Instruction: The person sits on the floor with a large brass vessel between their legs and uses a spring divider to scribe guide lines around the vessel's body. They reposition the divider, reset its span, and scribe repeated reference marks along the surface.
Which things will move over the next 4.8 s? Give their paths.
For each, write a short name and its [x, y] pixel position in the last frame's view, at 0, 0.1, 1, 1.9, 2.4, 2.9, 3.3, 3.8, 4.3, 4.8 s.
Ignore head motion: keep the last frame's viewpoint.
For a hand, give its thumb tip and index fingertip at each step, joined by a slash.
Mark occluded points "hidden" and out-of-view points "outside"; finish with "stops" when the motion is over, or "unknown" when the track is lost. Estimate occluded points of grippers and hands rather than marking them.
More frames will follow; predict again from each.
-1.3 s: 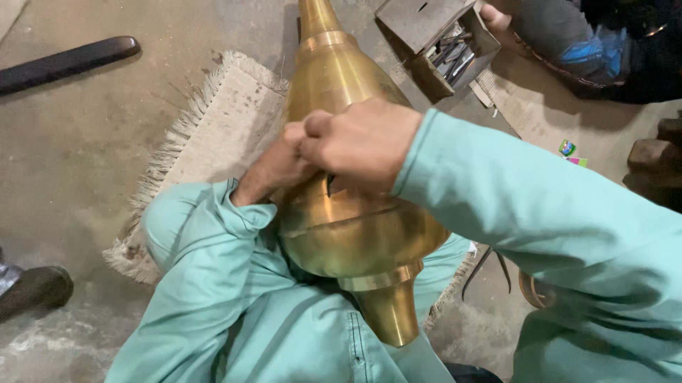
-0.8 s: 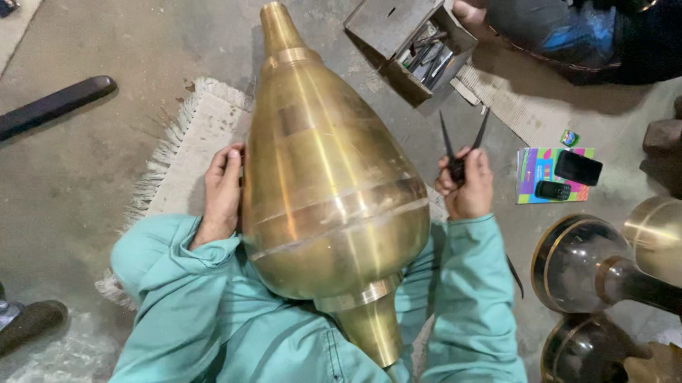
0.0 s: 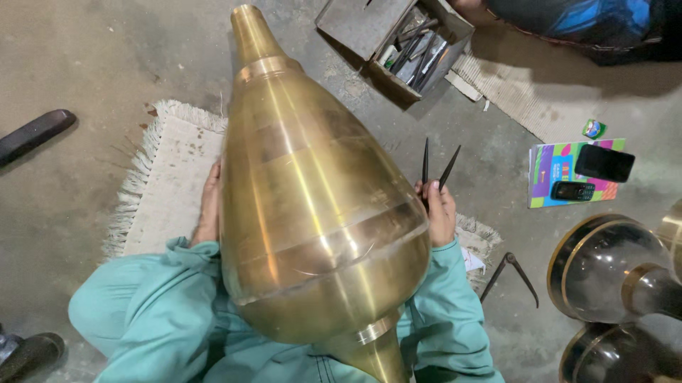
large brass vessel: [318, 202] [321, 202] [296, 217] [271, 226] stops
black metal divider: [435, 179] [438, 178] [431, 194] [259, 255] [286, 248] [289, 243] [289, 242] [259, 286] [257, 281] [256, 280]
left hand: [221, 146]/[243, 140] [229, 143]/[258, 138] [199, 183]/[189, 154] [255, 262]/[262, 227] [256, 251]/[270, 223] [259, 252]/[270, 223] [259, 251]/[269, 220] [252, 268]/[264, 245] [252, 263]/[265, 238] [254, 263]/[265, 239]
right hand: [436, 175]/[425, 188] [440, 172]/[429, 186] [415, 190]/[416, 191] [228, 271]/[215, 232] [270, 265]/[262, 225] [277, 258]/[266, 219] [275, 256]/[264, 217] [239, 315]/[238, 268] [234, 308]/[232, 264] [229, 310]/[228, 265]

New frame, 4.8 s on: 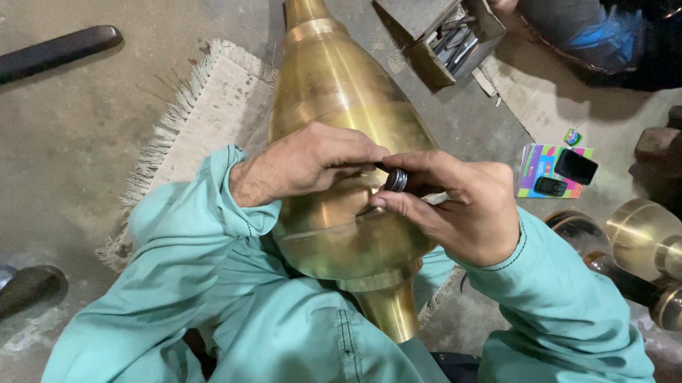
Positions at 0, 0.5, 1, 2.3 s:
black metal divider: [389, 183] [416, 152] [423, 154] [391, 184]
left hand: [367, 178]/[389, 155] [374, 161]/[389, 139] [376, 164]/[393, 140] [367, 177]/[389, 156]
right hand: [380, 197]/[389, 158] [418, 155]/[415, 115] [425, 159]/[426, 122] [385, 197]/[396, 164]

